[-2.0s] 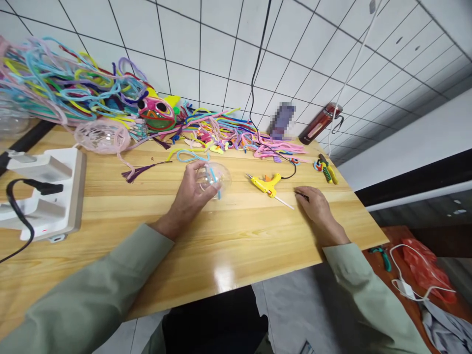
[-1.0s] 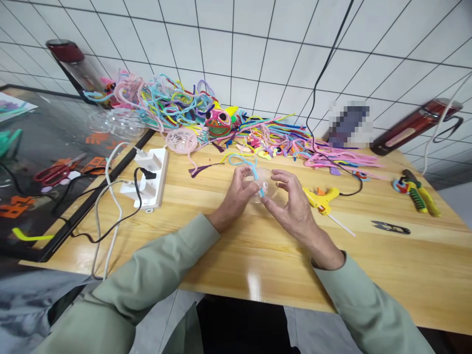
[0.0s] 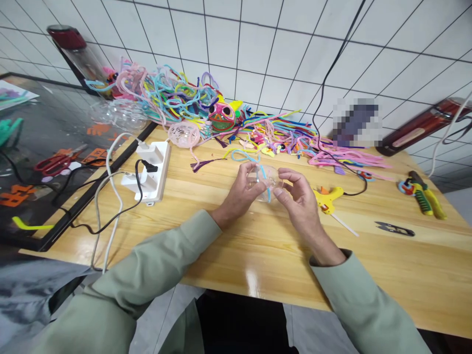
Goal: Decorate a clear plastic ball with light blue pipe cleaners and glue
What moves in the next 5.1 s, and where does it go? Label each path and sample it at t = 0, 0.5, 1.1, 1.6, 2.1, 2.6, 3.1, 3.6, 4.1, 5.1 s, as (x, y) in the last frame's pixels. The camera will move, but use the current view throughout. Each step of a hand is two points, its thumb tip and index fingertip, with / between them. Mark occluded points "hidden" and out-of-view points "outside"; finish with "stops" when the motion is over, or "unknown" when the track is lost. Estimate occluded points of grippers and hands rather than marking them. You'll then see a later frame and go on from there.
left hand: (270, 180)/(260, 167) (267, 178)/(260, 168) (262, 174)/(257, 167) (260, 170)/(258, 167) (259, 168)/(258, 168) (261, 170)/(258, 169) (263, 172)/(257, 169) (267, 179)/(257, 166) (277, 192)/(267, 172) (261, 167)/(258, 168)
right hand: (273, 188)/(279, 178) (274, 188)/(278, 177) (265, 199)/(272, 173) (263, 201)/(270, 169) (264, 199)/(269, 169) (263, 200)/(268, 170) (265, 198)/(269, 171) (266, 199)/(274, 176) (291, 180)/(290, 183) (269, 197)/(274, 168)

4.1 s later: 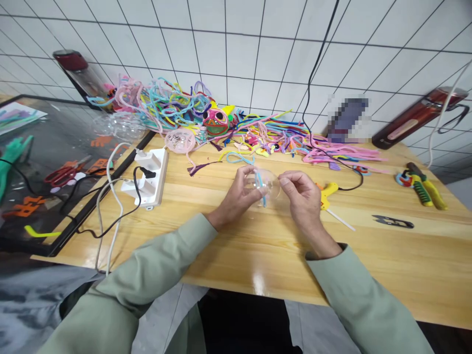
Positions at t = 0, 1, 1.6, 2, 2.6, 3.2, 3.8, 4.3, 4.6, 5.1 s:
left hand: (268, 190)/(258, 171) (252, 167)/(250, 168) (252, 168)/(252, 168) (245, 164)/(259, 167) (246, 165)/(259, 167) (247, 167)/(260, 169) (247, 167)/(260, 170) (249, 167)/(257, 169) (249, 167)/(258, 170) (251, 172)/(248, 167)
right hand: (281, 178)/(281, 181) (262, 195)/(265, 167) (260, 193)/(265, 169) (259, 199)/(263, 166) (256, 200)/(263, 168) (264, 194)/(263, 171) (264, 195)/(263, 171) (264, 195)/(264, 171) (265, 195)/(264, 173) (260, 195)/(268, 177)

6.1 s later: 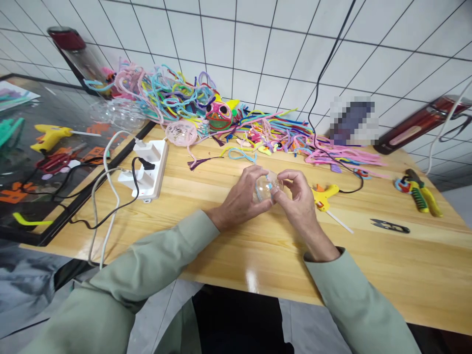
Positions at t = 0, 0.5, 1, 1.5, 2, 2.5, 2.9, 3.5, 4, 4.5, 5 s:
right hand: (273, 187)/(278, 179) (274, 186)/(277, 178) (276, 187)/(277, 179) (273, 186)/(273, 182) (367, 190)/(360, 211) outside (322, 228)/(323, 215) (272, 203)/(276, 187) (271, 202)/(276, 188) stops

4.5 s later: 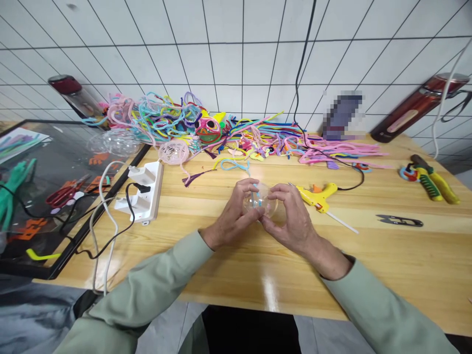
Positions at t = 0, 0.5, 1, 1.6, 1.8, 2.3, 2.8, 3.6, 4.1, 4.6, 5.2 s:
clear plastic ball with blue strip: (260, 202) (261, 201) (261, 201) (262, 202) (263, 201) (262, 201) (257, 202) (254, 199) (266, 213) stops
light blue pipe cleaner: (235, 165) (235, 165) (235, 165) (235, 165) (235, 165) (235, 165) (235, 165) (235, 165) (235, 165) (234, 167) (274, 183)
left hand: (262, 210)/(259, 192) (265, 210)/(261, 188) (262, 206)/(259, 187) (265, 204)/(257, 185) (264, 206)/(257, 185) (264, 208)/(259, 185) (265, 208)/(258, 186) (259, 201)/(255, 184) (274, 226)/(269, 195) (270, 226)/(268, 193) (255, 206)/(269, 185)
right hand: (264, 211)/(266, 198) (265, 212)/(268, 199) (262, 212)/(268, 197) (264, 212)/(270, 197) (265, 213)/(269, 197) (265, 213)/(268, 198) (267, 210)/(266, 195) (263, 215)/(255, 208) (291, 185)/(288, 181) (252, 166)/(251, 169) (291, 197)/(280, 190)

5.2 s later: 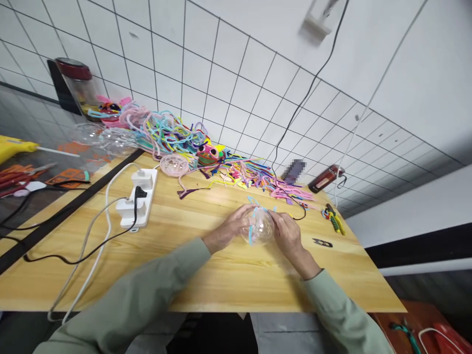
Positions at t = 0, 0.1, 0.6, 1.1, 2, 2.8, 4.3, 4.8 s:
clear plastic ball with blue strip: (257, 226) (258, 228) (258, 230) (263, 242) (257, 227) (228, 188) (219, 186) (219, 186)
light blue pipe cleaner: (263, 206) (264, 209) (272, 213) (286, 203) (309, 163) (263, 198) (260, 253) (259, 255)
left hand: (256, 220)/(260, 207) (256, 221)/(262, 208) (262, 240)/(266, 215) (264, 256)/(275, 230) (262, 240)/(267, 216) (238, 194)/(237, 180) (226, 254)/(225, 257) (218, 264)/(216, 271)
right hand: (271, 218)/(264, 212) (274, 223)/(266, 216) (286, 214)/(282, 215) (306, 193)/(304, 189) (303, 175)/(294, 180) (270, 208)/(266, 211) (292, 262)/(285, 261) (299, 242)/(294, 245)

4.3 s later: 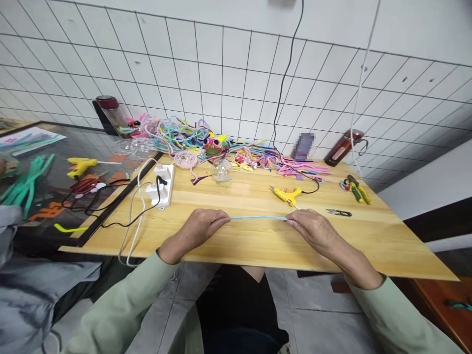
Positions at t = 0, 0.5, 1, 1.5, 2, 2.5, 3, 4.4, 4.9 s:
light blue pipe cleaner: (258, 217) (258, 219) (264, 207) (267, 180) (256, 184) (255, 187) stops
left hand: (227, 219)/(229, 223) (224, 228)/(224, 235) (252, 199)/(232, 169) (267, 184)/(268, 192) (256, 179)/(254, 183) (257, 184)/(251, 186) (258, 183)/(252, 189) (256, 182)/(251, 190) (255, 178)/(247, 187)
right hand: (288, 222)/(286, 225) (294, 205)/(293, 210) (282, 199)/(279, 204) (269, 179)/(269, 178) (256, 185)/(254, 189) (255, 189)/(254, 194) (258, 190)/(258, 197) (254, 188)/(256, 197) (254, 190)/(254, 201)

